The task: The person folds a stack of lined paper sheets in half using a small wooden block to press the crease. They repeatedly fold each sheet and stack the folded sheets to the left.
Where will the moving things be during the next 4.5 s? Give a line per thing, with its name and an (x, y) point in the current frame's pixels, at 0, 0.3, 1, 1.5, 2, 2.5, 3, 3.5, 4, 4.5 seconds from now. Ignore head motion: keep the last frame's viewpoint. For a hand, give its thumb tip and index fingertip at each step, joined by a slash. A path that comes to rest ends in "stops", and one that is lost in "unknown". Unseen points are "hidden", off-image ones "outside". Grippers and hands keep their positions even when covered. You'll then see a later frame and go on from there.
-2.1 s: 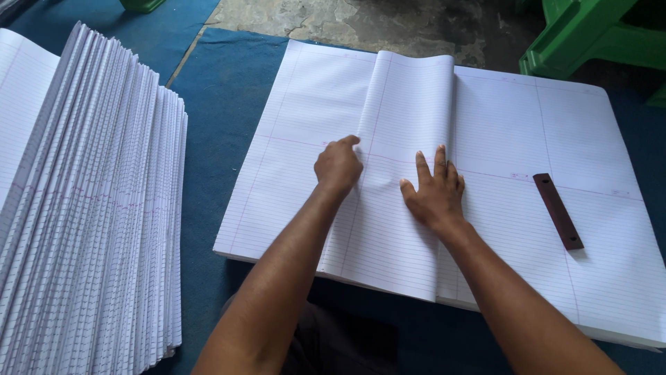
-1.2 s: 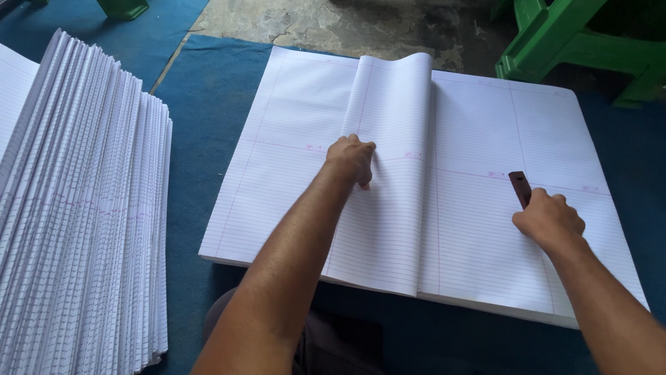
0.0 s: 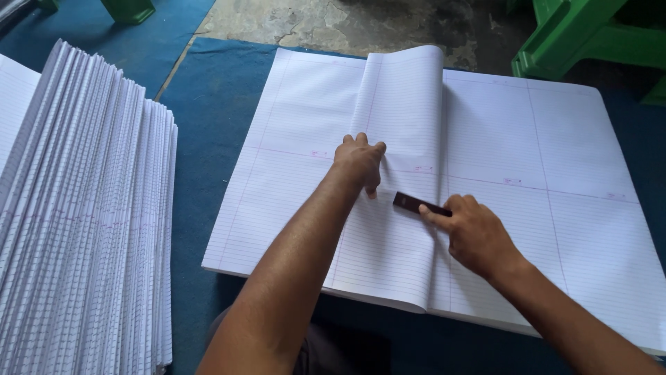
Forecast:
dark wooden block: (427, 208) (434, 162) (435, 83) (435, 67) (429, 102) (424, 182) (417, 257) (405, 317) (432, 310) (645, 233)
left hand: (373, 197)/(381, 149) (374, 196)/(382, 146) (371, 189)/(379, 145) (370, 186)/(377, 147) (373, 192)/(376, 151) (375, 196)/(370, 150) (371, 197)/(369, 159) (375, 181)/(374, 172) (412, 210)/(390, 199) (444, 221)/(428, 183)
right hand: (447, 221)/(421, 211) (449, 176)/(429, 166) (440, 106)/(436, 94) (444, 87)/(440, 75) (444, 126)/(429, 107) (443, 199)/(419, 183) (442, 266)/(412, 255) (443, 328)/(401, 312) (466, 322)/(423, 296) (650, 266)/(640, 229)

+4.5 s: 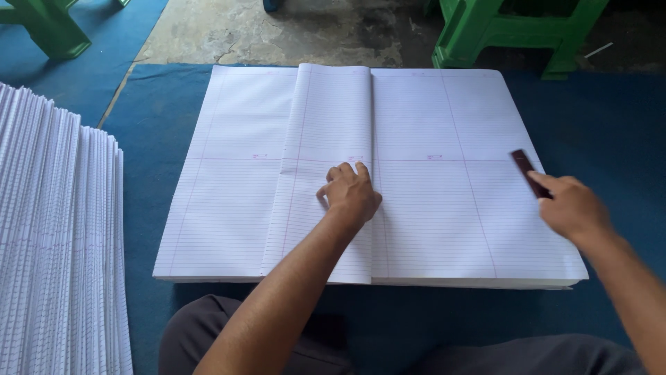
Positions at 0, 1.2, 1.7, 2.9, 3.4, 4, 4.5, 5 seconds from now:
bunch of lined paper sheets: (327, 167) (331, 162) (367, 146) (249, 157) outside outside outside outside
left hand: (374, 194)/(357, 163) (355, 153)/(358, 143) (342, 117)/(335, 80) (197, 149)/(187, 125) outside outside outside outside
right hand: (547, 205)/(537, 176) (576, 191)/(583, 175) (420, 148)/(417, 160) (281, 168)/(291, 155) (16, 195)/(52, 165) outside outside outside

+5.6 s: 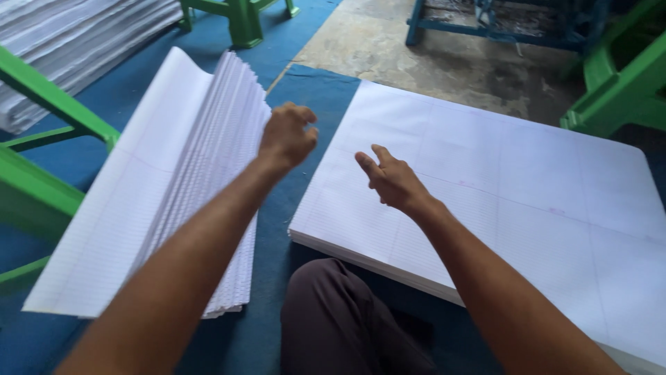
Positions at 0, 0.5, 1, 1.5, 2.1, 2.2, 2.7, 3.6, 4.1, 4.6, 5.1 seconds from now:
bunch of lined paper sheets: (489, 195) (489, 195) (489, 195) (482, 198) (485, 201) (484, 201) (487, 200) (502, 202) (497, 202) (491, 199) (490, 199)
left hand: (312, 131)/(313, 122) (426, 213)/(425, 203) (487, 246)/(492, 245) (562, 287)/(566, 284) (599, 316)/(601, 310) (599, 317)/(600, 311) (598, 316)/(598, 313) outside outside (646, 263)/(630, 269) (639, 226)/(625, 236)
right hand: (359, 157)/(375, 150) (474, 222)/(479, 220) (599, 278)/(583, 266) outside outside outside outside outside outside outside outside

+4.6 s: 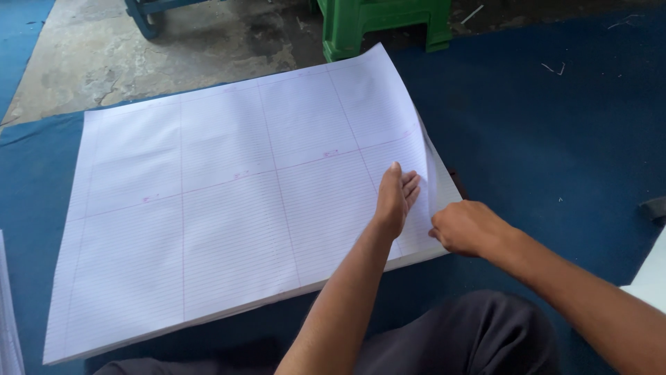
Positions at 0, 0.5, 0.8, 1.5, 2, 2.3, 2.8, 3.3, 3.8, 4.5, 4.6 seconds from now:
bunch of lined paper sheets: (265, 174) (270, 166) (271, 162) (274, 157) stops
left hand: (395, 165)/(399, 169) (380, 133)/(388, 140) (368, 124)/(375, 130) (371, 107)/(374, 115) (401, 113)/(374, 114) (399, 115)/(376, 113) (394, 123)/(387, 103) (406, 117)/(393, 114) (406, 120)/(393, 114) (401, 128)/(380, 105) (402, 128)/(392, 108)
right hand: (433, 234)/(447, 235) (447, 235)/(459, 240) (450, 234)/(471, 240) stops

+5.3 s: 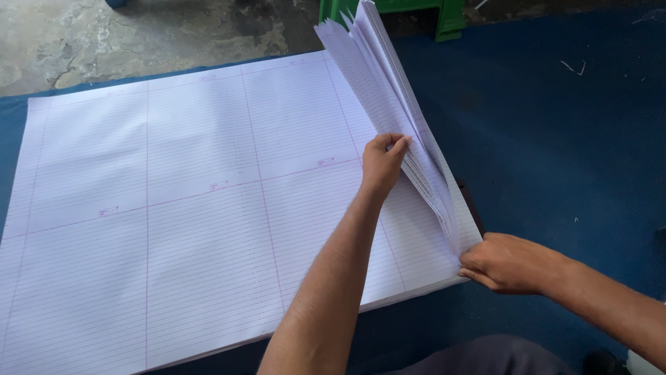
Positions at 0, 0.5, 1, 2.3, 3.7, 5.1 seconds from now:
bunch of lined paper sheets: (250, 185) (251, 186) (256, 185) (233, 198) (119, 222) (91, 230)
left hand: (408, 137)/(409, 141) (405, 135)/(406, 142) (400, 123)/(368, 110) (334, 148)/(330, 156) (9, 259)/(6, 254) outside
right hand: (461, 278)/(481, 283) (436, 194)/(456, 194) (450, 163)/(445, 174) (327, 188)/(343, 187) (184, 225)/(216, 173) (165, 202)/(197, 167)

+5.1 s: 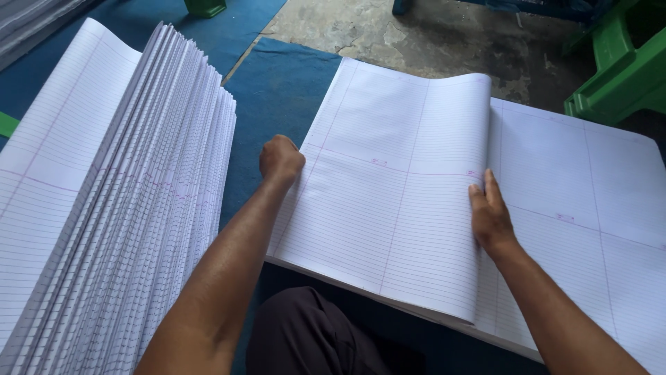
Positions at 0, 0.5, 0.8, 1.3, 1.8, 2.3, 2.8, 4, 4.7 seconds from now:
dark wooden block: hidden hidden hidden hidden hidden hidden hidden outside (473, 239)
bunch of lined paper sheets: (390, 175) (388, 175) (387, 173) (389, 174) (392, 176) (404, 177) stops
left hand: (297, 158)/(296, 156) (296, 157)/(298, 155) (296, 156)/(298, 156) (314, 154)/(313, 157) (369, 174)/(387, 163) (412, 218)/(400, 174) (409, 207)/(443, 173) (430, 224)/(440, 175) (428, 223)/(437, 174)
right hand: (471, 186)/(491, 172) (463, 193)/(485, 174) (457, 196)/(480, 173) (451, 200)/(465, 179) (456, 194)/(470, 180) (601, 229)/(619, 219) outside outside (499, 253)/(472, 240)

